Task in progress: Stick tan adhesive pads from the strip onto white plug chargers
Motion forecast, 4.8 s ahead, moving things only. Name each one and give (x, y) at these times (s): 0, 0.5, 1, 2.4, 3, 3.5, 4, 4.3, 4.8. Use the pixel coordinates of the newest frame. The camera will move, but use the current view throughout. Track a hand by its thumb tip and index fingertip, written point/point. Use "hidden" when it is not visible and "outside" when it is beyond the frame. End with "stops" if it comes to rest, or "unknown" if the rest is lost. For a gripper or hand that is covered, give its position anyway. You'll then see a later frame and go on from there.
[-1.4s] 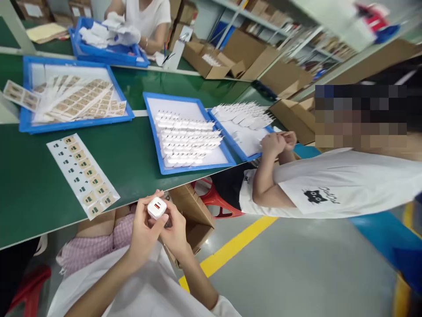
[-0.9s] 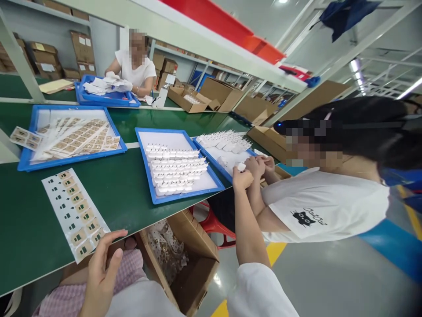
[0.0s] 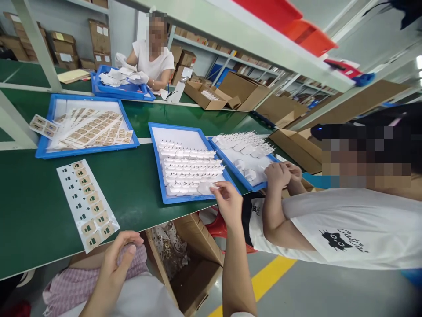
white plug charger: (206, 188) (128, 271) (101, 298) outside (118, 298) (124, 304) (121, 283) (148, 251) (253, 185)
tan adhesive pad backing: hidden (119, 259) (92, 302) outside (116, 297) (121, 300) (177, 239) hidden hidden
left hand: (133, 240)/(137, 238) (116, 280)/(134, 262) outside/(100, 289) outside (123, 312)/(113, 285) outside/(117, 294) (130, 295)/(122, 270) (158, 259)/(148, 246) (163, 243)/(160, 232)
right hand: (213, 186)/(213, 186) (140, 304)/(126, 307) (107, 303)/(92, 310) outside (113, 312)/outside (127, 282)/(124, 295) (170, 231)/(174, 229) (158, 253)/(161, 232) (248, 182)/(249, 182)

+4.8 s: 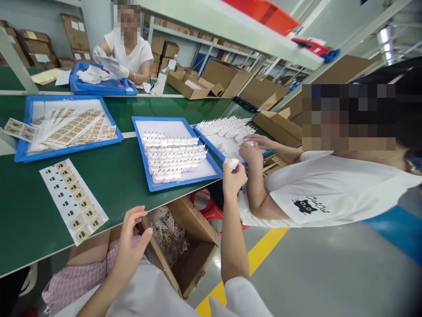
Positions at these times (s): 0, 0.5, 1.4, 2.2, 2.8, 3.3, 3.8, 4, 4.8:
white plug charger: (231, 165) (230, 156) (228, 166) (228, 166) (228, 166) (228, 166) (228, 166) (228, 166) hidden
white plug charger: hidden hidden (190, 187) (144, 270) (148, 278) (149, 274) (151, 275) (125, 262) (188, 199)
tan adhesive pad backing: hidden hidden hidden (110, 278) (109, 285) (112, 281) (136, 251) (160, 230) hidden
left hand: (149, 225)/(147, 217) (124, 231)/(126, 226) (123, 235)/(143, 230) (118, 311)/(117, 267) (119, 314)/(115, 275) (125, 302)/(120, 270) (121, 297)/(120, 270) (111, 275)/(106, 256) (149, 228)/(148, 216)
right hand: (226, 162)/(228, 162) (222, 146)/(230, 141) (188, 200)/(186, 201) (105, 291)/(100, 306) (105, 299)/(97, 314) (108, 292)/(99, 306) (137, 234)/(140, 241) (155, 220)/(158, 223) (184, 201)/(187, 191)

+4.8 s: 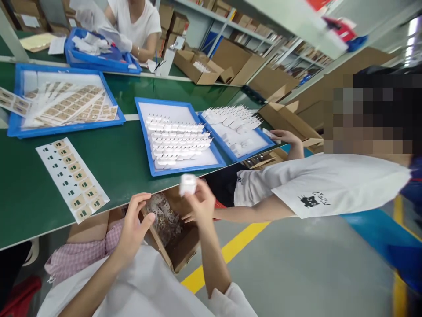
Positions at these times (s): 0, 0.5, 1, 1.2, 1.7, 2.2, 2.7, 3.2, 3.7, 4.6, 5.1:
white plug charger: (188, 185) (245, 138) (240, 129) (246, 146) (246, 146) (246, 146) (246, 146) (246, 146) hidden hidden hidden
white plug charger: hidden hidden hidden hidden (181, 161) (124, 227) (110, 239) (109, 246) (107, 242) (111, 236) (111, 237)
tan adhesive pad backing: hidden hidden hidden hidden hidden (122, 213) (117, 234) (116, 240) (113, 238) (117, 232) (114, 233)
left hand: (152, 209)/(151, 199) (125, 200)/(128, 197) (124, 194)/(127, 194) (130, 194)/(133, 194) (135, 202)/(141, 205) (125, 225)/(143, 222) (123, 237)/(117, 227) (120, 241)/(116, 234) (115, 235)/(113, 232) (124, 230)/(115, 225) (119, 234)/(113, 226)
right hand: (187, 185)/(190, 176) (246, 127)/(251, 127) (237, 124)/(243, 124) (211, 142)/(212, 137) (178, 157)/(176, 158) unknown

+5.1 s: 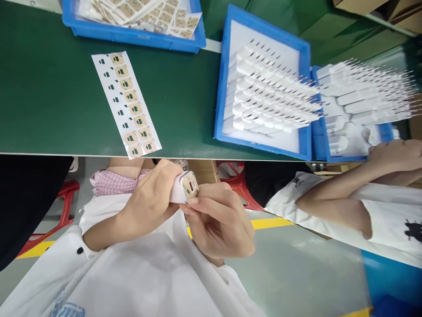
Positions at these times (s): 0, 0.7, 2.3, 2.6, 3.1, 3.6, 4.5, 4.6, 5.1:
white plug charger: (184, 188) (181, 186) (184, 169) (209, 187) outside hidden hidden hidden hidden
tan adhesive pad: (131, 138) (131, 138) (131, 138) (131, 138) (131, 138) (131, 138) (131, 138) (128, 141) (151, 121)
left hand: (187, 187)/(185, 176) (185, 186)/(182, 175) (201, 176)/(188, 162) (228, 197)/(217, 183) (173, 169)/(176, 160) (100, 141)/(102, 137) (135, 147)/(133, 125) (137, 149)/(133, 124) (126, 146)/(114, 108)
right hand: (190, 198)/(184, 203) (184, 195)/(181, 204) (188, 173)/(189, 168) (205, 192)/(205, 176) outside unknown

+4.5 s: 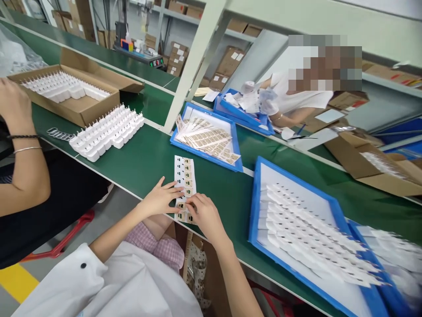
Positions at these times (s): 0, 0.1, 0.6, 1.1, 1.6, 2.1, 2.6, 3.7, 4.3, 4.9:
white plug charger: hidden hidden hidden (117, 142) (122, 149) (200, 228) (218, 245) (209, 230) stops
tan adhesive pad: (181, 206) (182, 206) (209, 204) (204, 204) (204, 202) (217, 235) (260, 234) (213, 236) stops
left hand: (183, 212)/(186, 195) (183, 214)/(186, 194) (179, 209)/(182, 182) (123, 146)/(122, 140) (127, 154)/(123, 147) (205, 240)/(214, 221) (227, 263)/(221, 227) (214, 254)/(221, 225) (213, 248)/(222, 226) (214, 244)/(222, 226)
right hand: (189, 201)/(187, 206) (189, 201)/(188, 208) (210, 207)/(212, 212) (205, 205)/(204, 208) (208, 205)/(205, 210) (223, 234)/(214, 246) (251, 235)/(237, 244) (222, 237)/(220, 257) (220, 234)/(221, 257) (221, 232)/(219, 253)

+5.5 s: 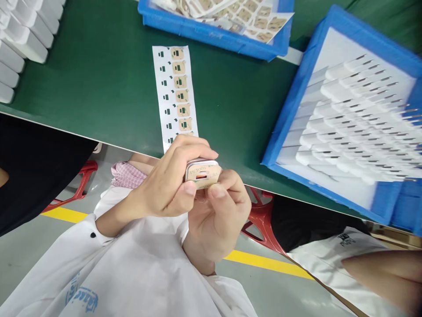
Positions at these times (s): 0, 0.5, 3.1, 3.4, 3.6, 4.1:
white plug charger: (200, 172) (200, 168) hidden (175, 195) (176, 189) (179, 190)
tan adhesive pad: (203, 175) (202, 169) hidden (177, 193) (178, 189) (180, 190)
right hand: (213, 178)/(208, 197) (195, 172)/(213, 169) unknown

